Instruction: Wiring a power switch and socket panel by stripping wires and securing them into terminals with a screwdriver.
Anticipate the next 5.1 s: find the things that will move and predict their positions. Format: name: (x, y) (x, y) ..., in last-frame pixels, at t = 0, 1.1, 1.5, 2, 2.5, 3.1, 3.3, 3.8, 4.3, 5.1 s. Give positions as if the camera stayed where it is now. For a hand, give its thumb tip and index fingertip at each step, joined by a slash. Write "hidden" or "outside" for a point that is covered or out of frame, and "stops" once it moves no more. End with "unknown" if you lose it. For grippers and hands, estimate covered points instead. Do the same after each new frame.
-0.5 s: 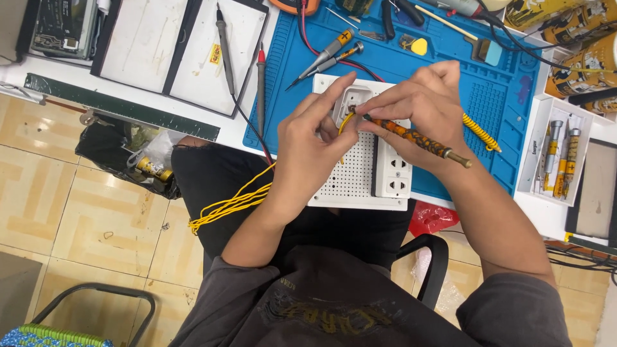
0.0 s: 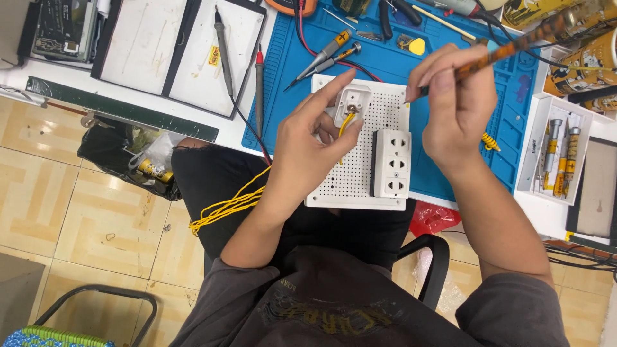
orange patterned screwdriver with green collar: (501, 53) (467, 103) (401, 98) (411, 127) (390, 117) (395, 115) stops
small white switch with yellow wires: (352, 104) (331, 92) (325, 97) (325, 105) (322, 107) stops
left hand: (360, 125)/(353, 73) (330, 101)/(328, 68) (324, 101)/(334, 72) (331, 131)/(334, 83) (332, 133)/(329, 90) (333, 133)/(330, 85) (333, 133)/(331, 86) (333, 131)/(331, 86) (334, 138)/(341, 86) (337, 139)/(341, 80)
right hand: (444, 69)/(429, 77) (394, 85)/(390, 74) (402, 91)/(370, 81) (394, 134)/(370, 119) (381, 125)/(360, 104) (380, 123)/(361, 103) (383, 122)/(363, 102) (379, 122)/(359, 102) (375, 124)/(364, 109) (372, 122)/(366, 128)

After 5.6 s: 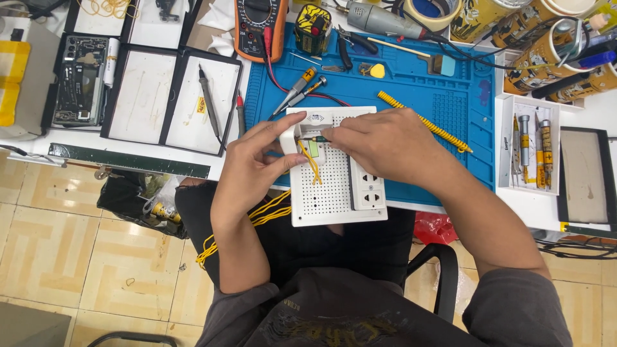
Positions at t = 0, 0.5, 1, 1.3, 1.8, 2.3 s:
orange patterned screwdriver with green collar: (339, 140) (339, 142) (353, 138) (526, 126) (517, 149) (474, 167)
small white switch with yellow wires: (291, 140) (292, 141) (292, 139) (304, 141) (306, 155) (340, 179)
left hand: (308, 162)/(302, 114) (308, 162)/(303, 114) (308, 159)/(301, 110) (310, 161)/(308, 116) (310, 170)/(298, 119) (325, 190)/(324, 151)
right hand: (335, 145)/(334, 151) (335, 144)/(337, 151) (343, 138)/(342, 137) (509, 123)/(511, 115) (508, 156)/(508, 137) (336, 190)/(343, 159)

